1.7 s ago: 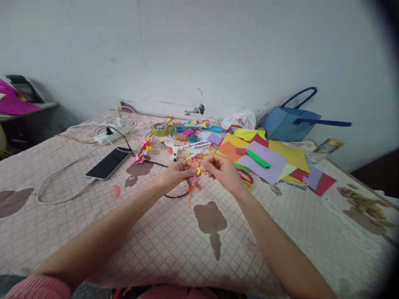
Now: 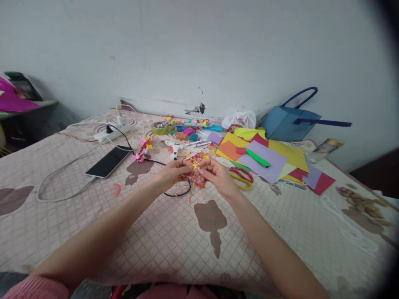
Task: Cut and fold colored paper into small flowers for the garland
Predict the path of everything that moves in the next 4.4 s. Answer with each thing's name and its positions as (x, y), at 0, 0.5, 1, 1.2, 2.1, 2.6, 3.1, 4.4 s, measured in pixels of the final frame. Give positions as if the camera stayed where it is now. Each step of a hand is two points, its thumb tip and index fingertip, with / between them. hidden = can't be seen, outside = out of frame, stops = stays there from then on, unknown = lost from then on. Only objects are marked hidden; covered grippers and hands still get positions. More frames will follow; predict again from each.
left hand: (195, 169)/(192, 169) (196, 171)/(193, 171) (197, 170)/(194, 173) (196, 170)/(195, 173) (196, 172)/(194, 172) (196, 174)/(197, 174) stops

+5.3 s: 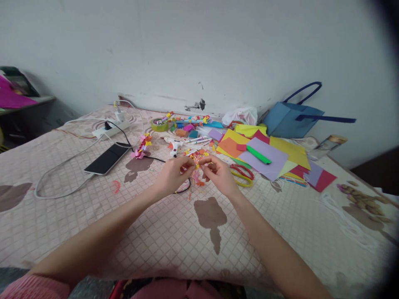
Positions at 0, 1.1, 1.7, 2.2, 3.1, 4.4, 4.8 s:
string garland with pink flower and orange tassel: (196, 178) (199, 174) (199, 169) (197, 170) (203, 176) (200, 179) (200, 180)
small yellow paper flower: (198, 166) (206, 158) (206, 156) (207, 154) (208, 167) stops
left hand: (193, 168)/(196, 170) (200, 160)/(204, 161) (201, 153)/(202, 155) (202, 153)/(204, 154) (208, 172)/(206, 170) (207, 174)/(201, 176) (207, 174)/(203, 177)
right hand: (202, 168)/(200, 165) (212, 162)/(206, 161) (212, 163)/(206, 162) (212, 160)/(208, 159) (214, 158)/(216, 161) (208, 163)/(211, 167) (208, 162)/(212, 167)

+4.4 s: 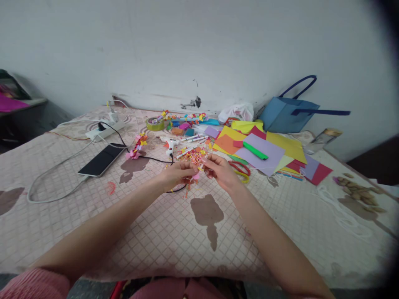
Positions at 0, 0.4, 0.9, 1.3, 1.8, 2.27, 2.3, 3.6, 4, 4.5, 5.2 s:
small yellow paper flower: (201, 166) (202, 167) (201, 166) (201, 165) (203, 168) (202, 168) (202, 168) (199, 164) (198, 164) (198, 164) (202, 154)
left hand: (201, 171)/(196, 174) (202, 172)/(198, 174) (200, 168)/(199, 175) (198, 163)/(199, 171) (200, 169)/(197, 173) (201, 172)/(199, 173) (201, 173)/(199, 173) (199, 169)/(195, 173) (199, 171)/(198, 170) (199, 171)/(198, 170) (199, 167)/(195, 171)

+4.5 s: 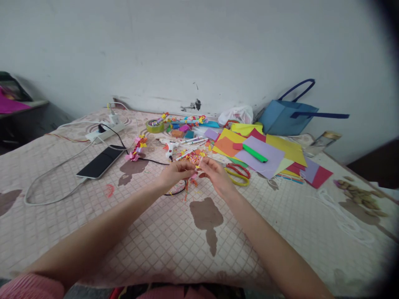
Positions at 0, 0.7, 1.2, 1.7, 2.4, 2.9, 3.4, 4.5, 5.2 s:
string garland with pink flower and orange tassel: (193, 179) (192, 177) (191, 180) (179, 172) (188, 177) (165, 184) (153, 183) (150, 179) (154, 176)
small yellow paper flower: (198, 167) (202, 157) (202, 161) (207, 166) hidden hidden hidden (196, 177) (203, 174)
left hand: (198, 173)/(198, 172) (198, 170)/(194, 174) (198, 172)/(194, 176) (189, 161)/(186, 165) (189, 161)/(189, 164) (165, 163)/(163, 167) (149, 156)/(150, 154) (146, 161)/(149, 161) (157, 164)/(161, 161)
right hand: (201, 163)/(199, 167) (204, 165)/(205, 161) (206, 166)/(204, 165) (207, 169)/(210, 173) (185, 178)/(185, 184) (173, 194)/(171, 197) (207, 182)/(205, 177) (196, 175)/(196, 172) (206, 172)/(204, 170)

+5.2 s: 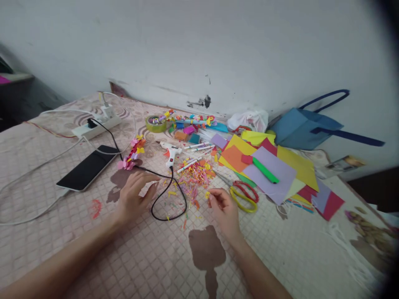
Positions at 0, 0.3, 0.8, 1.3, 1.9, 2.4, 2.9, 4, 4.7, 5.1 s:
small yellow paper flower: (208, 195) (206, 194) (216, 157) (207, 167) stops
small yellow paper square: hidden hidden hidden (220, 152) (202, 194) (197, 199) (198, 206) (199, 209) (200, 208) (196, 211)
left hand: (155, 185)/(161, 181) (150, 181)/(154, 177) (149, 180)/(152, 177) (153, 185)/(155, 185) (201, 200)/(200, 194) (198, 201)/(190, 192) (196, 204)/(198, 202) (193, 215)/(202, 207) (199, 212)/(198, 212) (201, 217)/(197, 203)
right hand: (211, 196)/(209, 192) (210, 197)/(208, 193) (219, 166)/(215, 167) (220, 156)/(219, 151) (203, 201)/(203, 197) (205, 208)/(201, 196) (206, 208)/(202, 208) (207, 208)/(207, 209) (205, 210)/(205, 213) (202, 213)/(202, 217)

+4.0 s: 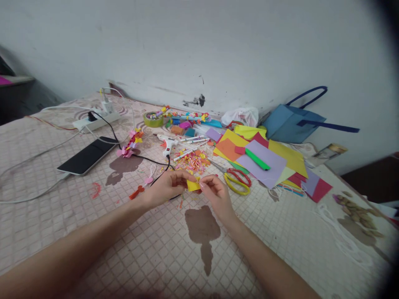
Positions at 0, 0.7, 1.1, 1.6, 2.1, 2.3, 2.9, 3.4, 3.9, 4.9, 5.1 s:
left hand: (188, 191)/(196, 183) (194, 186)/(192, 187) (195, 191)/(192, 180) (195, 193)/(192, 181) (197, 191)/(193, 192) (195, 190)/(193, 192) (195, 190)/(191, 194) (196, 192)/(193, 195) (195, 186)/(194, 192) stops
right hand: (201, 184)/(201, 185) (199, 187)/(200, 190) (196, 189)/(197, 193) (196, 189)/(196, 193) (199, 188)/(198, 193) (199, 188)/(198, 193) (197, 188)/(196, 193) (198, 189)/(198, 193) stops

